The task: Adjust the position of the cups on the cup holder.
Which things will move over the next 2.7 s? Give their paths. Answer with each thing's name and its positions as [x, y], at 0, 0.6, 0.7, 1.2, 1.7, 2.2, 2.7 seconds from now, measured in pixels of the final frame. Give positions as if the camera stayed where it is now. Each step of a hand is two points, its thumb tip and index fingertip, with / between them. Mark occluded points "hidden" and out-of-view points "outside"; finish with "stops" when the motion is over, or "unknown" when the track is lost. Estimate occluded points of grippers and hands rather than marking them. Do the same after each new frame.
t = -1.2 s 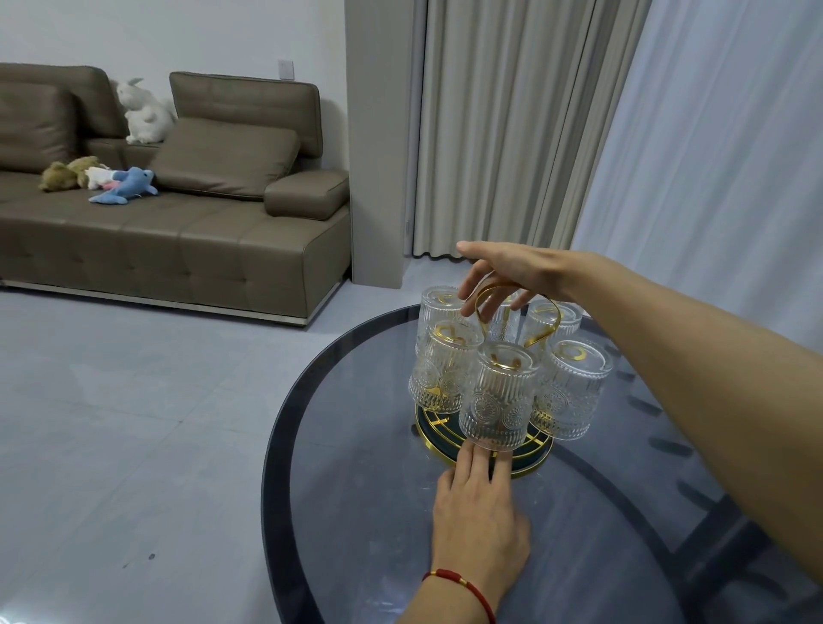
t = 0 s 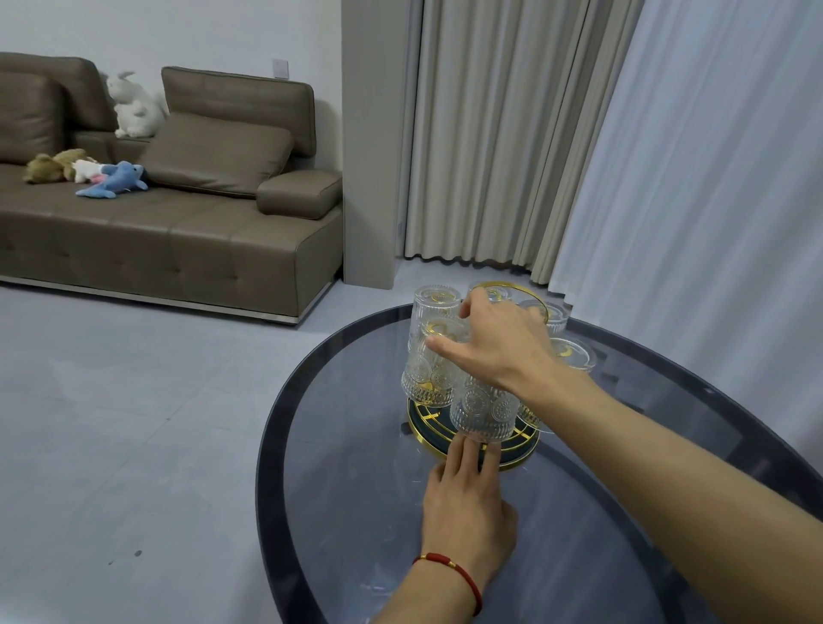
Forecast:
left hand: [496, 496]/[496, 434] [499, 490]/[494, 429] [500, 490]/[495, 429] [497, 496]/[497, 436] [499, 496]/[496, 433] [498, 500]/[495, 436] [512, 527]/[510, 458]
right hand: [423, 331]/[464, 315] [410, 340]/[457, 330] [411, 340]/[458, 330] [439, 352]/[455, 312] [477, 385]/[480, 337] [476, 399]/[482, 332] [493, 401]/[494, 339]

